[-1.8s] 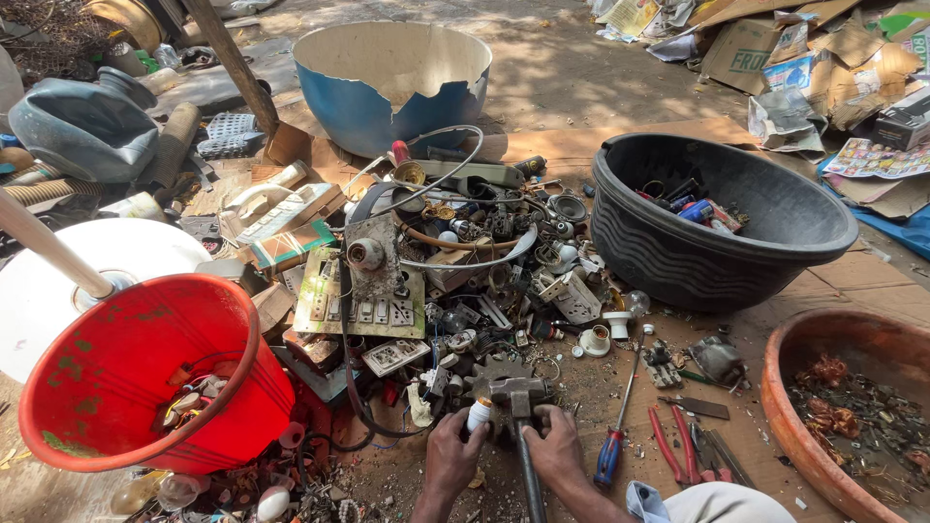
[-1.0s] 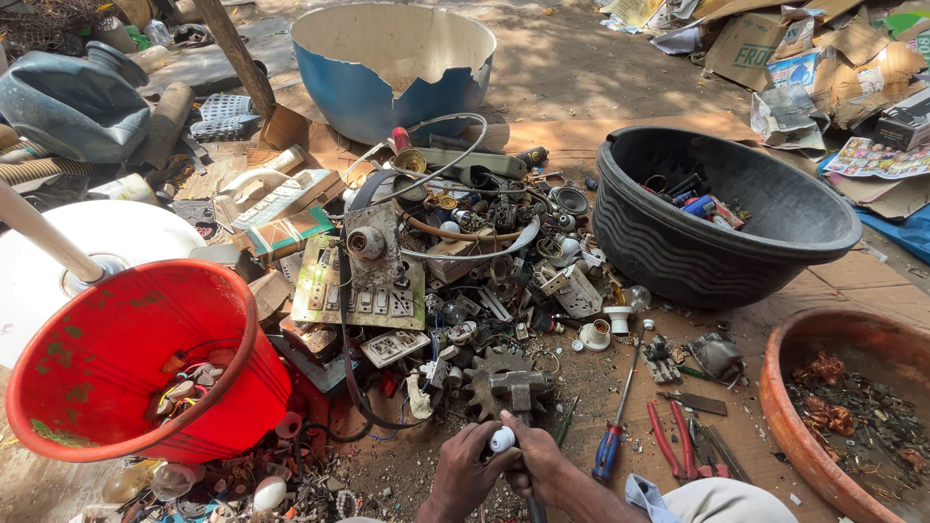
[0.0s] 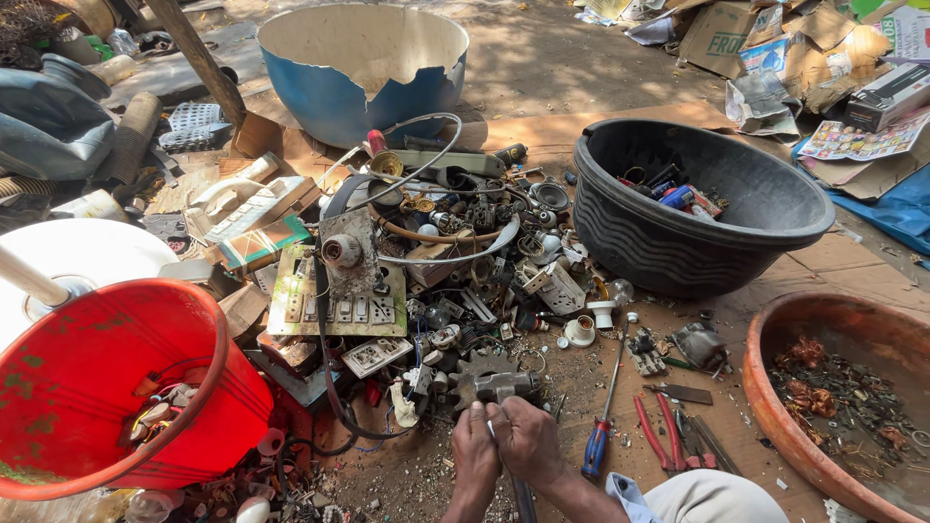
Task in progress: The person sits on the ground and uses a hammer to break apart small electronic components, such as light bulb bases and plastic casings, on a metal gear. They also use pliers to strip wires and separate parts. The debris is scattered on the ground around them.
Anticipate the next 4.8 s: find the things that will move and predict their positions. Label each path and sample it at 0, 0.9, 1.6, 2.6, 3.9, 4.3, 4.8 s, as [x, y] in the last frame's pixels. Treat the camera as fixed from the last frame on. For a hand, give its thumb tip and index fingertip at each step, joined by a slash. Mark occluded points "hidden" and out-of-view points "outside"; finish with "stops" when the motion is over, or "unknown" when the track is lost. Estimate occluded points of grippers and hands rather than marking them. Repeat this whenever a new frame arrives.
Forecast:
white plastic bulb holder: [491, 427] [475, 422] [511, 390] [474, 412] [475, 411] [488, 419] [797, 303]
left hand: [473, 404]/[494, 420] [452, 404]/[465, 420] [455, 400]/[466, 404] [453, 398]/[467, 397] [461, 403]/[477, 407] [482, 416]/[488, 411] [484, 411]/[473, 398]
right hand: [491, 406]/[507, 424] [480, 428]/[478, 414] [517, 404]/[515, 381] [486, 424]/[484, 399] [487, 421]/[479, 400] [503, 416]/[493, 415] [820, 309]/[826, 303]

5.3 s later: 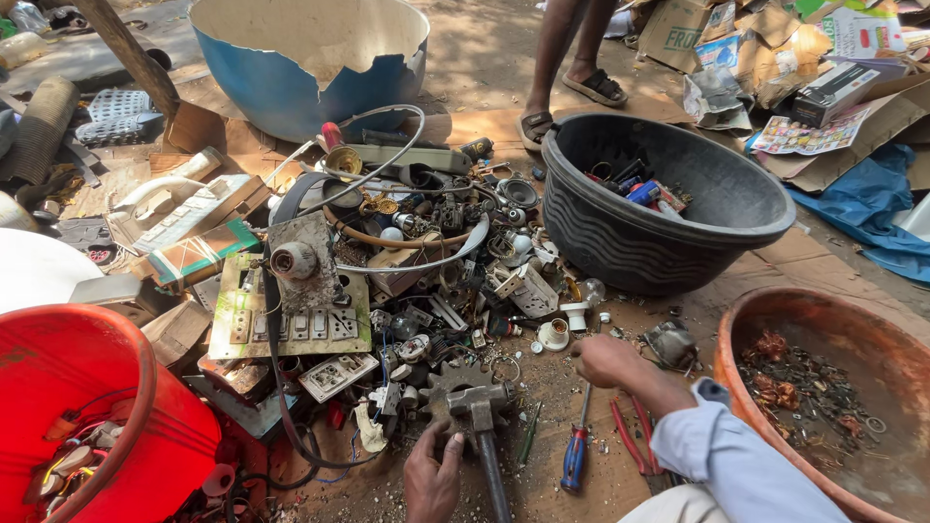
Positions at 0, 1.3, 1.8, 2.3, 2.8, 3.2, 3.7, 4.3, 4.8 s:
metal hammer: [484, 429] [484, 454] [486, 433] [463, 439] [465, 435] [546, 452] [506, 415] [530, 436] [515, 408]
brass ring: hidden [424, 442] [445, 432] [449, 437] [440, 438] [438, 425] [445, 431] [440, 424] [439, 421]
left hand: [458, 437]/[448, 422] [409, 435]/[411, 429] [428, 434]/[423, 433] [431, 430]/[419, 434] [427, 430]/[415, 435] [422, 429]/[415, 435] [430, 434]/[427, 432] stops
right hand: [584, 361]/[582, 353] [493, 464]/[501, 464] [488, 450]/[495, 467] [466, 460]/[479, 451] [472, 453]/[489, 470] [501, 454]/[505, 447] [505, 455]/[512, 440] [512, 463]/[509, 446] [516, 459]/[512, 458]

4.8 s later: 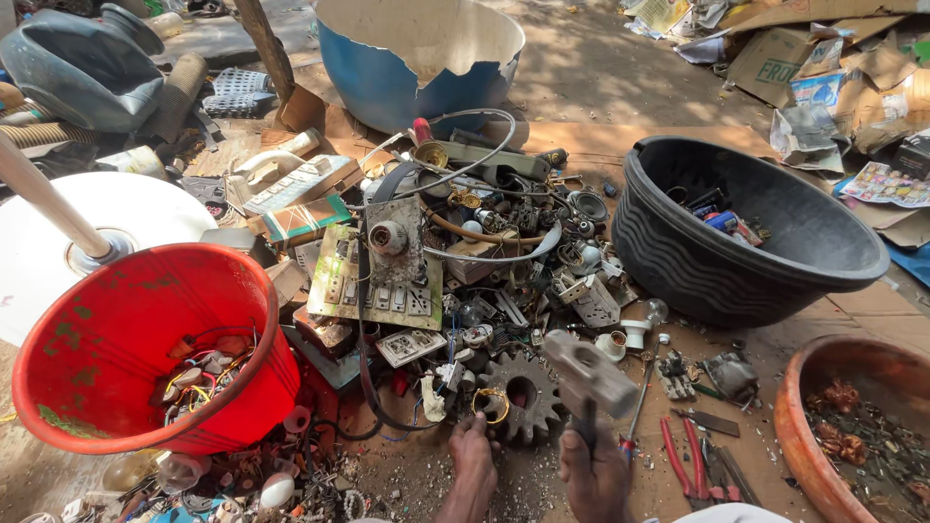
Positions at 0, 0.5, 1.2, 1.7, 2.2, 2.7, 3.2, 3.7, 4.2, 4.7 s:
metal hammer: [589, 384] [537, 404] [530, 413] [639, 430] [661, 426] [582, 382] [544, 380] [530, 406] [540, 404] [543, 396]
left hand: [480, 415]/[480, 415] [482, 422]/[483, 424] [478, 420]/[473, 417] [486, 417]/[480, 422] [482, 416]/[478, 421] [483, 416]/[480, 419] [482, 416]/[477, 421] [486, 424]/[473, 424] [471, 405]/[468, 401] [479, 404]/[474, 407]
right hand: [572, 441]/[565, 443] [535, 445]/[551, 458] [531, 450]/[539, 475] [586, 445]/[581, 436] [606, 454]/[588, 452] [572, 440]/[578, 419] [547, 425]/[561, 426] [532, 442]/[544, 465] [545, 444]/[550, 471] [548, 443]/[546, 460]

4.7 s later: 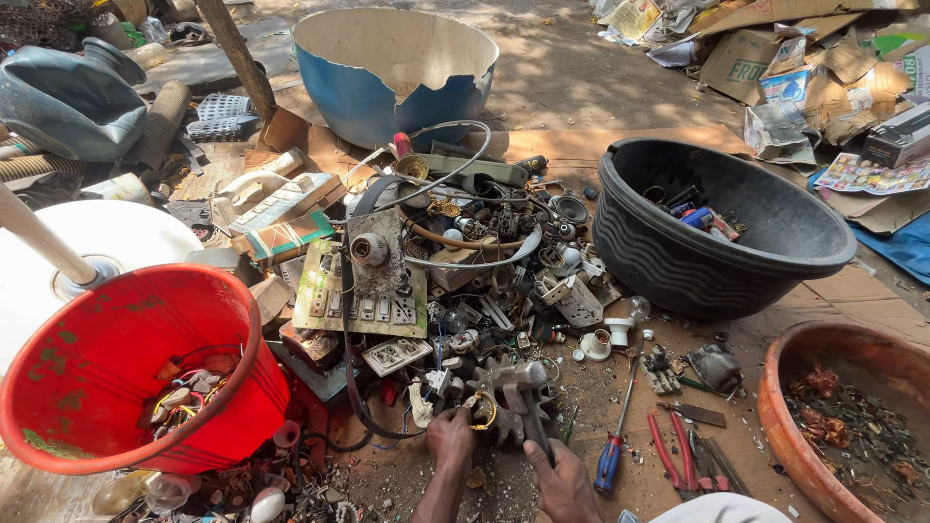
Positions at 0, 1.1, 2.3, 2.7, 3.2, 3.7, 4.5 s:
metal hammer: [525, 397] [504, 399] [511, 420] [569, 433] [586, 404] [541, 389] [509, 432]
right hand: [531, 442]/[531, 459] [516, 439]/[528, 464] [523, 460]/[540, 485] [546, 469]/[541, 452] [563, 456]/[556, 448] [548, 452]/[544, 462] [529, 466]/[539, 487]

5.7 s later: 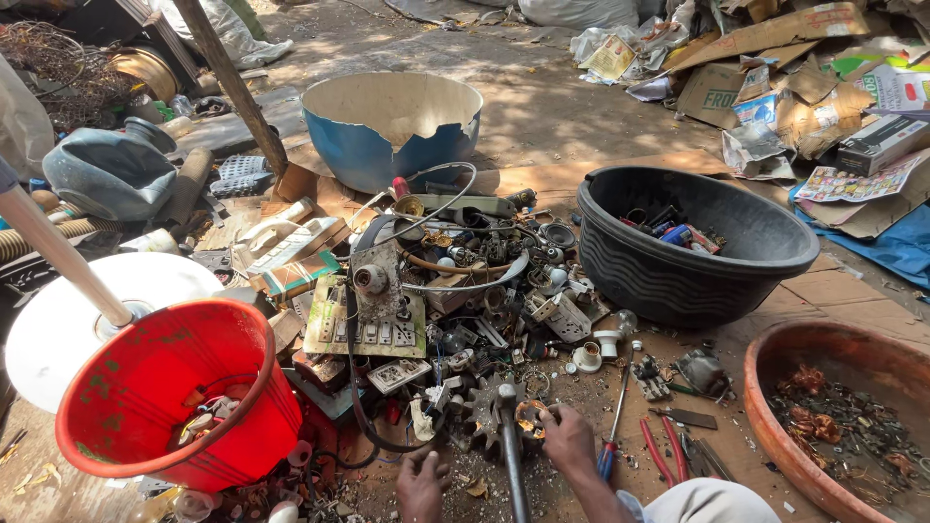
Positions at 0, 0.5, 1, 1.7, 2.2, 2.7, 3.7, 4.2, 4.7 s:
brass ring: [532, 417] [491, 446] [532, 413] hidden hidden hidden hidden hidden hidden
gray dusty rag: hidden hidden hidden hidden [526, 308] [589, 319] [503, 416] [520, 412] [500, 428]
tangled yellow wire: hidden hidden hidden hidden hidden [536, 327] [486, 448] [462, 463] [437, 478]
left hand: [432, 454]/[433, 449] [474, 437]/[483, 438] [451, 456]/[458, 454] [467, 440]/[466, 453] [468, 434]/[465, 440] [467, 433]/[469, 439] [476, 432]/[482, 431] [455, 455]/[460, 458] [515, 463]/[466, 407]
right hand: [539, 416]/[542, 420] [499, 452]/[498, 448] [549, 403]/[544, 406] [522, 349]/[525, 340] [531, 289]/[533, 287] [583, 320]/[580, 322] [509, 423]/[507, 423] [539, 403]/[535, 397] [508, 433]/[501, 429]

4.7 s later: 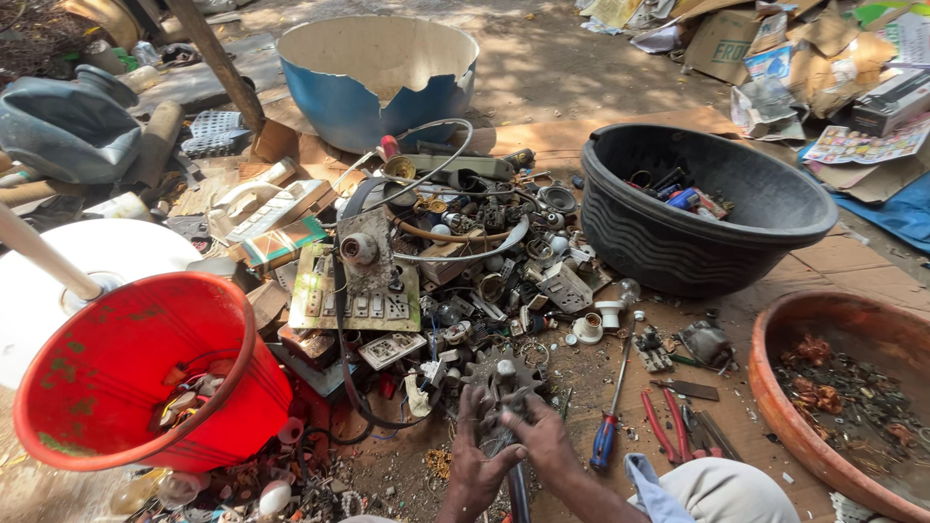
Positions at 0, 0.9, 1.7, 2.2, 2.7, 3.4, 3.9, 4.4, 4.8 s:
gray dusty rag: [501, 410] [499, 426] [715, 177] hidden hidden hidden hidden hidden hidden
tangled yellow wire: [437, 463] [437, 463] hidden hidden hidden [465, 412] [476, 413] [427, 437] [395, 433]
left hand: [519, 448]/[465, 388] [489, 418]/[488, 403] [431, 398]/[416, 385] [437, 430]/[433, 433] [447, 418]/[453, 428] [423, 402]/[436, 398] [437, 402]/[441, 411] [407, 392]/[416, 417] [367, 388]/[366, 410]
right hand: [510, 414]/[502, 410] [508, 400]/[484, 400] [741, 169]/[743, 155] [581, 376]/[576, 367] [525, 413]/[525, 399] [490, 432]/[494, 438] [495, 413]/[496, 405] [477, 443]/[498, 463] [506, 444]/[510, 466]

